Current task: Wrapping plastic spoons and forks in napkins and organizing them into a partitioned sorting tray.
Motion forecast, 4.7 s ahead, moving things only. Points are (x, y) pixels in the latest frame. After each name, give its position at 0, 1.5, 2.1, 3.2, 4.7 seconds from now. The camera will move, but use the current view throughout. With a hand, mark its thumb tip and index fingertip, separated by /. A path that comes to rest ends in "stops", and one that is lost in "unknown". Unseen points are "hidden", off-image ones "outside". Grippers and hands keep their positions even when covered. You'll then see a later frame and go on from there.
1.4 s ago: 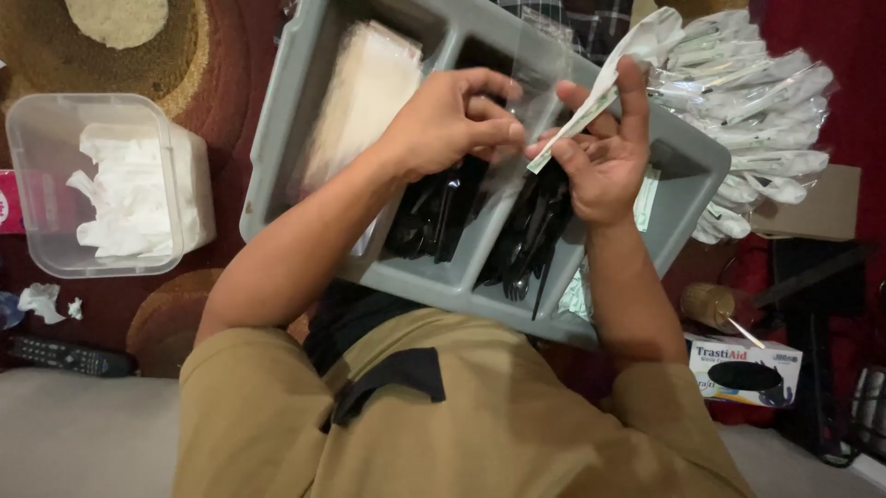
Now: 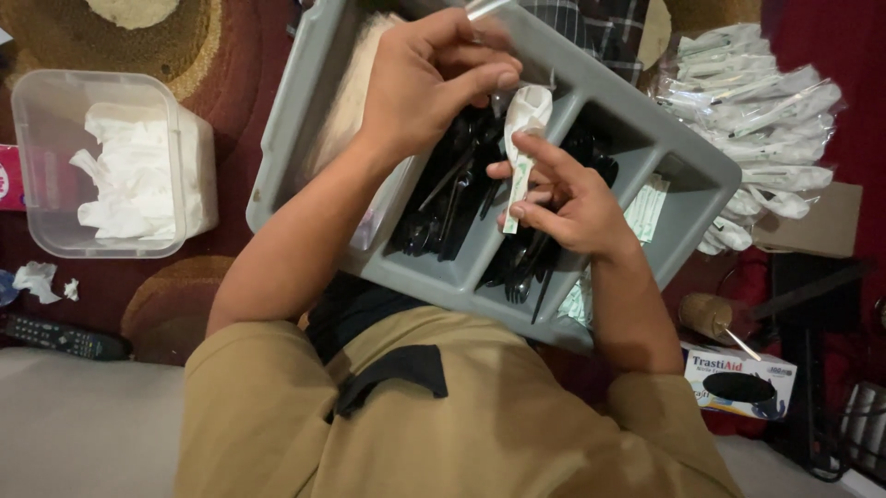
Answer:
napkin-wrapped cutlery bundle: (523, 149) (530, 128) (522, 120) (526, 120) (514, 64)
clear plastic sleeve: (496, 35) (532, 49) (520, 64) (520, 65) (512, 71)
left hand: (517, 74)/(504, 53) (523, 140)/(537, 93) (531, 119)/(514, 76) (540, 132)/(540, 82) (534, 99)/(518, 94)
right hand: (515, 207)/(515, 138) (524, 182)/(599, 95) (525, 182)/(590, 103) (526, 187)/(610, 104) (531, 161)/(534, 174)

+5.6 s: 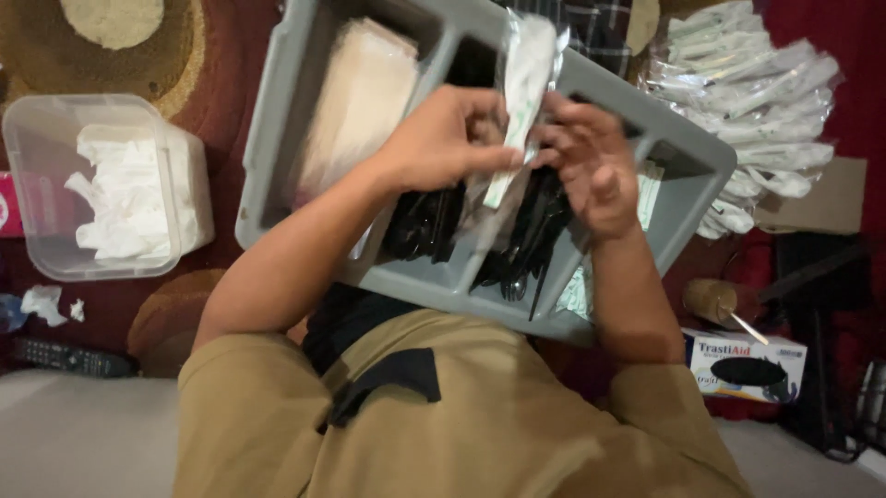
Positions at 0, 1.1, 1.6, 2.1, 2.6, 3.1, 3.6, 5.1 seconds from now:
napkin-wrapped cutlery bundle: (519, 104) (764, 120) (765, 98) hidden hidden hidden hidden hidden
clear plastic sleeve: (515, 125) (761, 122) (761, 98) hidden hidden hidden hidden hidden
gray partitioned cutlery tray: (478, 169) (524, 173) (508, 178) (492, 152) (453, 175) (439, 164) (446, 169) (434, 178)
clear plastic sleeve: hidden hidden hidden hidden (306, 168) (300, 182) (286, 183) (310, 185)
left hand: (520, 161)/(508, 147) (546, 114)/(547, 65) (534, 121)/(541, 72) (450, 100)/(493, 62) (301, 88)/(289, 85) (272, 119)/(271, 125) (266, 103)/(272, 84) (304, 94)/(285, 52)
right hand: (603, 173)/(567, 112) (844, 113)/(861, 107) (762, 88)/(783, 76) (610, 78)/(624, 56) (527, 70)/(537, 48) (482, 57)/(489, 32) (497, 58)/(505, 31) (417, 208)/(399, 189)

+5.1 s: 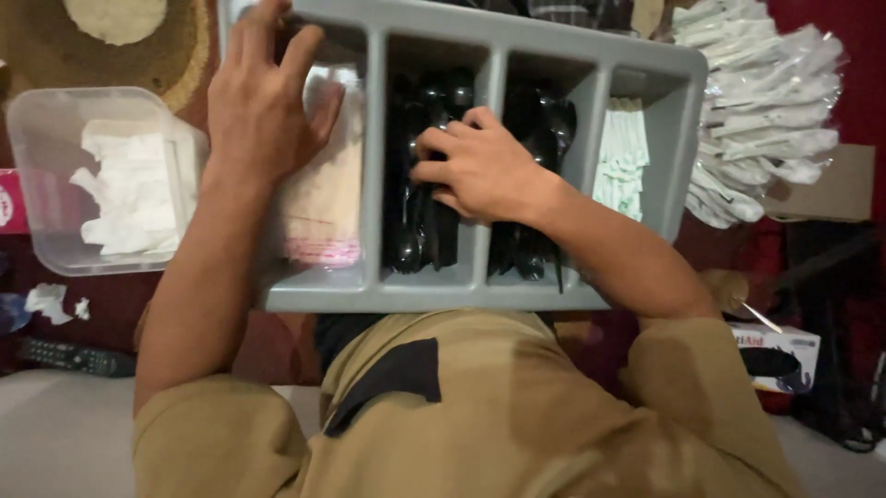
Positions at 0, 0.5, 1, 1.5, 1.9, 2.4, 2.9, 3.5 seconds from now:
black plastic spoon and fork pair: hidden hidden (445, 137) (471, 100) (446, 146) hidden hidden hidden
left hand: (330, 79)/(314, 34) (441, 161)/(406, 142) (440, 175)/(432, 126) (438, 165)/(449, 113) (348, 72)/(337, 62) (323, 96)/(334, 99) (322, 90)/(336, 92) (318, 66)/(335, 56)
right hand: (438, 197)/(420, 178) (439, 187)/(428, 174) (437, 169)/(440, 169) (454, 147)/(451, 146) (434, 187)/(435, 183) (431, 201)/(436, 193) (435, 198)/(445, 189) (436, 198)/(432, 185)

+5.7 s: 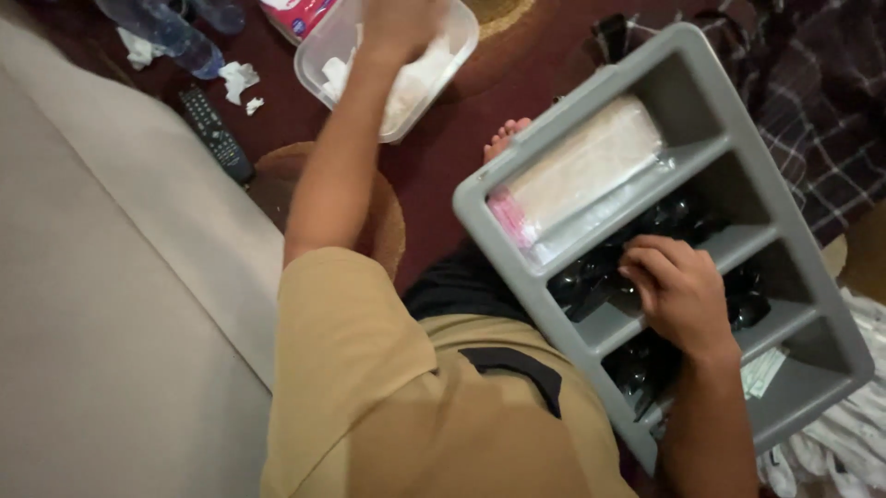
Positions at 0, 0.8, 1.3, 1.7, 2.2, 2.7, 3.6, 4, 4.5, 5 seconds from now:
clear plastic tub of napkins: (390, 58) (392, 57) (438, 58) (454, 107) (463, 90) stops
white paper napkin: hidden hidden hidden (425, 111) (516, 70) (749, 211) (736, 218) (746, 209) (773, 200) (774, 202)
left hand: (401, 7)/(403, 14) (358, 50)/(360, 56) (387, 61)/(387, 61) (407, 131)/(406, 126) (540, 66)/(531, 41) (773, 211)/(795, 189) (723, 236)/(760, 218) (701, 207)/(749, 184) (699, 158)/(715, 146) (788, 155)/(760, 172)
right hand: (626, 265)/(627, 263) (616, 262)/(620, 262) (623, 258)/(624, 258) (632, 257)/(631, 259) (624, 248)/(626, 253) (660, 251)/(659, 254) (754, 240)/(789, 223) (765, 241)/(795, 229) (789, 251)/(821, 248) (856, 303)/(885, 287)

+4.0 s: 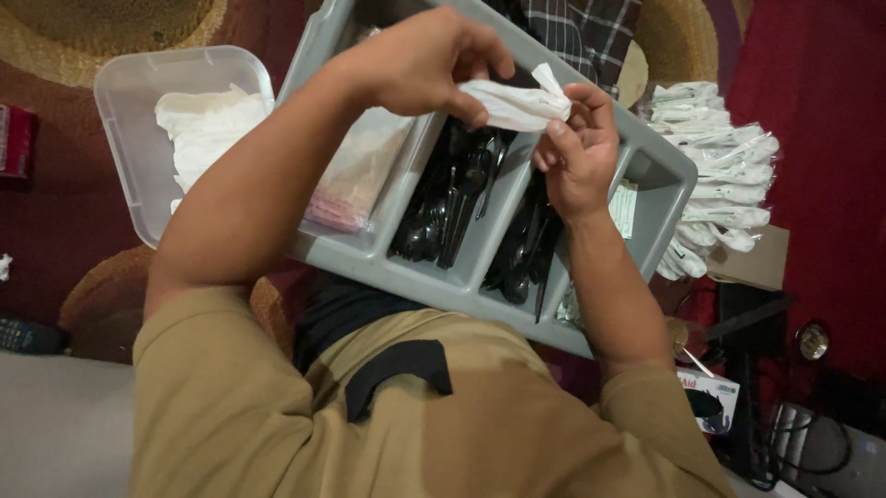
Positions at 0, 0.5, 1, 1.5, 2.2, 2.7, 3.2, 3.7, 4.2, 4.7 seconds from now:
white paper napkin: (519, 104) (536, 80) (514, 104) (538, 163) (559, 130) (552, 131) (553, 127) (562, 116) (569, 111) (550, 110)
black plastic spoon and fork pair: hidden hidden hidden hidden hidden hidden hidden (524, 112) (538, 150) hidden
left hand: (480, 127)/(506, 81) (455, 76)/(461, 57) (496, 52)/(485, 82) (543, 140)/(515, 146) (476, 125)/(473, 130) (470, 142)/(459, 149) (473, 146)/(465, 146) (526, 101)/(547, 88) (548, 135)/(557, 122) (532, 134)/(533, 81)
right hand: (553, 122)/(569, 95) (576, 118)/(597, 101) (639, 142)/(653, 113) (535, 195)/(563, 169) (553, 123)/(594, 61) (562, 116)/(596, 64) (564, 116)/(596, 65) (579, 120)/(617, 70) (540, 168)/(587, 101) (541, 155)/(564, 115)

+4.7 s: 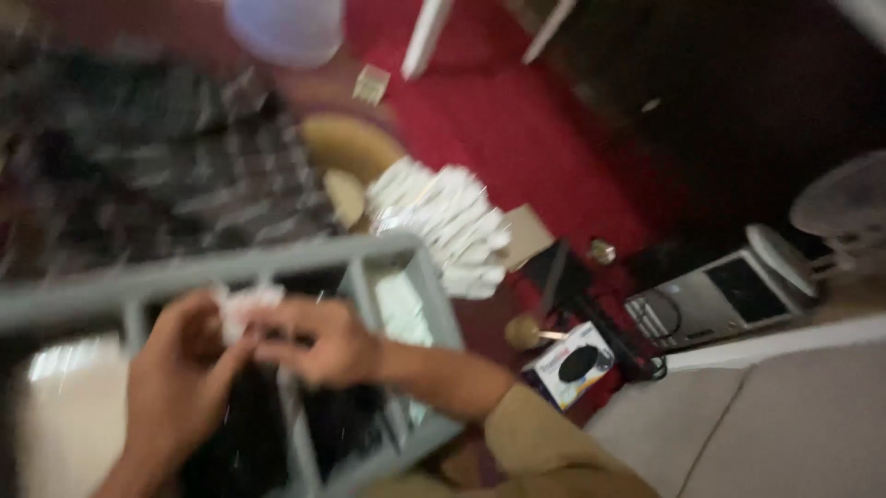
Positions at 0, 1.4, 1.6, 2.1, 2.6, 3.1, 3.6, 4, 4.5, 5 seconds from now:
white paper napkin: (246, 311) (277, 301) (279, 310) (290, 290) (306, 265) (324, 245) (302, 259) (304, 263) (300, 268) (295, 268)
black plastic spoon and fork pair: hidden (286, 324) (287, 332) (302, 323) (318, 299) (322, 282) (303, 303) (288, 314) (291, 315) (282, 312)
left hand: (252, 333)/(221, 297) (291, 352)/(283, 313) (307, 355)/(281, 310) (308, 351)/(295, 318) (281, 337)/(284, 328) (294, 345)/(288, 334) (310, 346)/(276, 316) (293, 349)/(281, 319) (292, 353)/(281, 314) (283, 344)/(270, 336)
right hand: (263, 349)/(252, 313) (294, 301)/(290, 260) (294, 309)/(290, 268) (304, 299)/(311, 254) (321, 279)/(338, 231) (322, 263)/(356, 214) (314, 269)/(339, 219) (304, 271)/(331, 220) (311, 265)/(324, 213) (319, 256)/(332, 210)

